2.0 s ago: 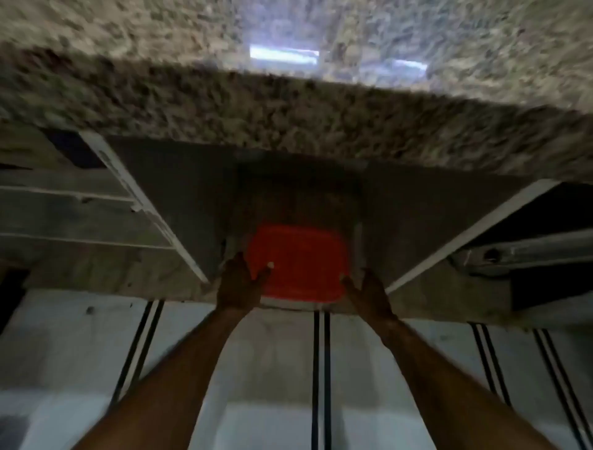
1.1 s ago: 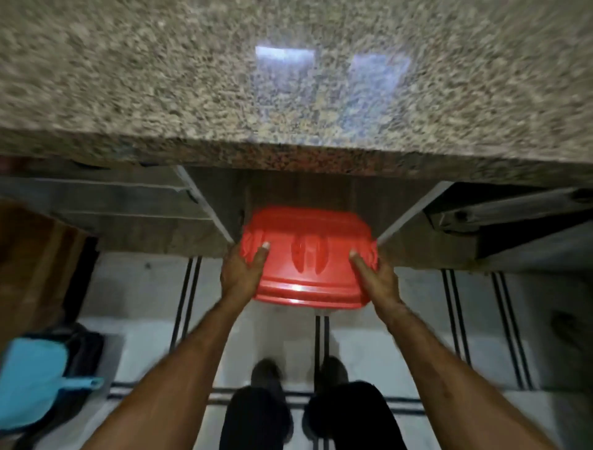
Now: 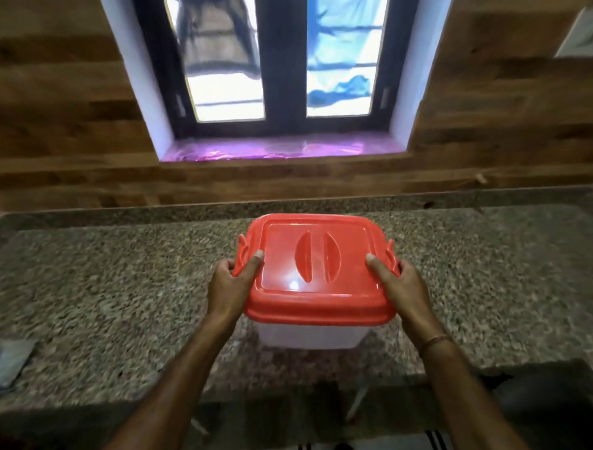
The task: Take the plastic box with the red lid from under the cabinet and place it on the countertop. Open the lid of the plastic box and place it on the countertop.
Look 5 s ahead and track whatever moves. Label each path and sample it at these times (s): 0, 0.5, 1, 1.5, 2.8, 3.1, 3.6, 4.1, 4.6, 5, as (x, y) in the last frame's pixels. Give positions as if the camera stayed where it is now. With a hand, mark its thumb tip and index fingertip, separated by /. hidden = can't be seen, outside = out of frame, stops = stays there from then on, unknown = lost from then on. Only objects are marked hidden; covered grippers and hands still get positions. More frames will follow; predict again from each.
translucent plastic box: (315, 302) (331, 247) (297, 239) stops
red plastic lid: (318, 265) (328, 221) (307, 223) (299, 223) (362, 184) (432, 207) (414, 253) (403, 267) (403, 267) (411, 248)
left hand: (260, 251)/(249, 266) (276, 210)/(275, 234) (237, 221)/(252, 234) (265, 214)/(247, 216) (318, 167)/(304, 170) (369, 202)/(347, 191) (365, 219)/(347, 200) (363, 216)/(342, 197) (365, 215)/(343, 196) (366, 201)/(335, 189)
right hand: (368, 254)/(377, 260) (364, 208)/(369, 215) (357, 200)/(351, 223) (365, 215)/(351, 230) (405, 198)/(414, 194) (471, 214)/(476, 208) (440, 251)/(445, 244) (426, 265)/(435, 261) (427, 264)/(437, 259) (402, 204)/(408, 198)

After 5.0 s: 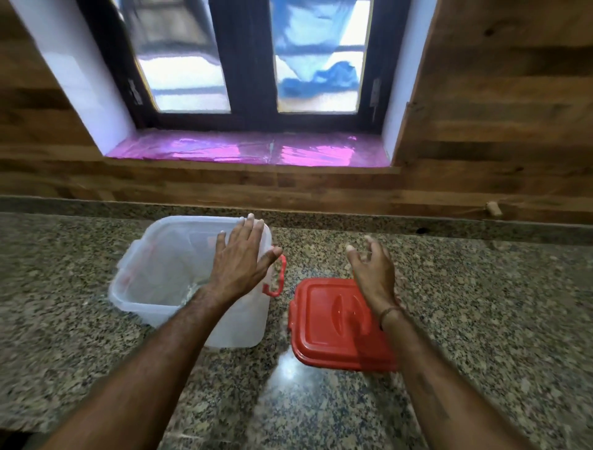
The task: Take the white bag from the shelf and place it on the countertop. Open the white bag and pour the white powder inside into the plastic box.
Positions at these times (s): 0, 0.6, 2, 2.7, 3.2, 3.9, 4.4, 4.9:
white plastic bag: hidden outside outside outside outside outside (60, 324) (16, 325)
left hand: (279, 246)/(260, 219) (21, 208)/(18, 175) outside outside outside outside outside outside
right hand: (349, 247)/(365, 236) (94, 171)/(117, 158) outside outside outside (1, 231)/(16, 225) (62, 271)/(69, 269) outside

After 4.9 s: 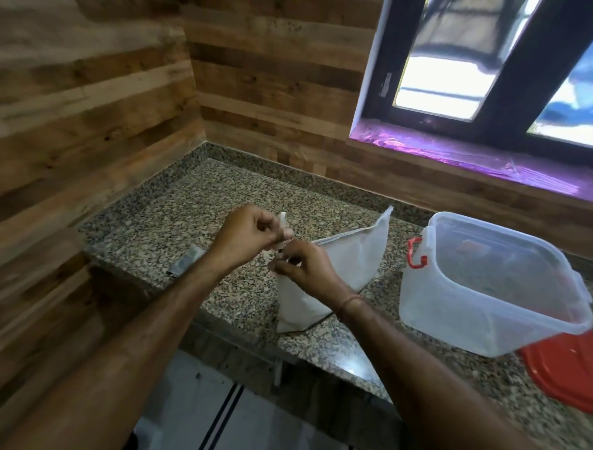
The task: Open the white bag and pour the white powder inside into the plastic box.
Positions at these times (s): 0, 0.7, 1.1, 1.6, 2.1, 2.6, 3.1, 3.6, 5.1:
white plastic bag: (334, 271) (326, 280) (330, 281) (332, 275) (326, 273) (327, 274) (327, 283) (326, 280) (314, 292)
left hand: (293, 229)/(280, 241) (281, 279)/(262, 289) (342, 253)/(321, 240) (324, 257)/(310, 263) (291, 273)/(280, 276) (274, 263)/(280, 278) (293, 307)/(289, 292) (290, 293)/(287, 285) (276, 298)/(269, 290)
right hand: (269, 265)/(281, 272) (327, 238)/(338, 244) (344, 224)/(356, 232) (389, 201)/(398, 208) (376, 206)/(382, 217) (373, 201)/(379, 218) (381, 223)/(379, 224) (383, 220)/(378, 222) (338, 254)/(355, 260)

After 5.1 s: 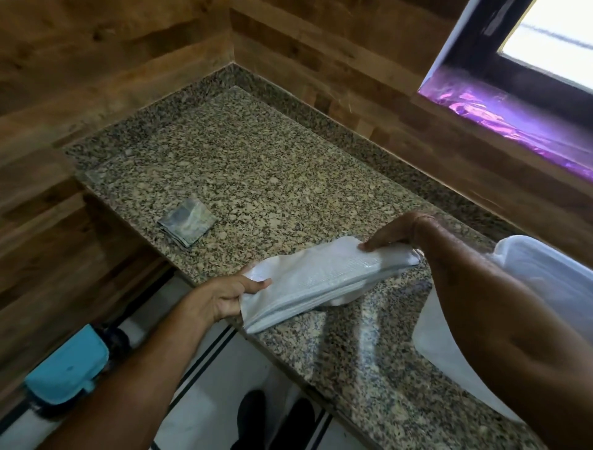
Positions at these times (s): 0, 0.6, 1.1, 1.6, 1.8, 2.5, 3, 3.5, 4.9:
white plastic bag: (320, 280) (315, 285) (360, 209) outside outside outside outside outside outside
left hand: (269, 289)/(265, 272) (272, 290)/(279, 271) (310, 207)/(324, 191) (580, 217)/(573, 188) outside outside/(587, 272) outside/(536, 245) (560, 236)/(522, 237) (529, 232)/(533, 234)
right hand: (358, 251)/(378, 261) (354, 272)/(363, 274) (427, 202)/(423, 197) outside outside outside outside outside outside

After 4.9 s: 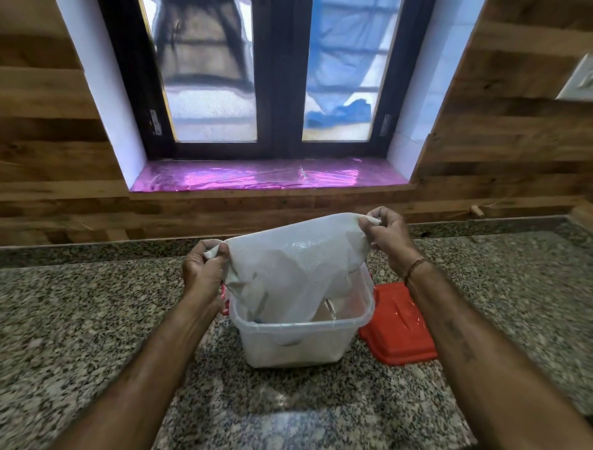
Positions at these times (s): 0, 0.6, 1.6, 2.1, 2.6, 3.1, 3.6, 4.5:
white plastic bag: (295, 267) (299, 269) (309, 253) (308, 252) (312, 252) (308, 256) (313, 261) (300, 262)
left hand: (227, 247)/(222, 248) (236, 241)/(240, 242) (311, 201)/(314, 205) (340, 183)/(328, 185) (342, 183)/(336, 187) (325, 194)/(320, 196) (334, 203)/(329, 206) (298, 224)/(281, 227)
right hand: (359, 221)/(367, 224) (360, 229)/(362, 228) (345, 240)/(350, 244) (343, 227)/(349, 240) (358, 214)/(363, 188) (353, 206)/(359, 178) (355, 219)/(354, 224) (341, 209)/(351, 214)

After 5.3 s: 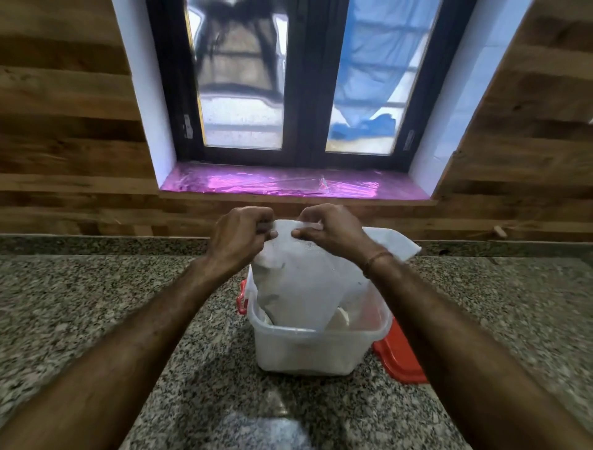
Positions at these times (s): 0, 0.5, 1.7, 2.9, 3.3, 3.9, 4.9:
white plastic bag: (315, 271) (317, 261) (322, 266) (317, 251) (318, 246) (321, 244) (186, 272)
left hand: (276, 231)/(271, 231) (294, 246)/(248, 205) (280, 233)/(274, 226) (264, 248)/(262, 243) (266, 254)/(258, 245) (275, 273)/(264, 258) (104, 293)/(99, 300)
right hand: (290, 231)/(299, 228) (311, 208)/(321, 216) (370, 245)/(387, 248) (371, 265)/(369, 257) (365, 273)/(363, 262) (371, 248)/(369, 246) (252, 240)/(256, 247)

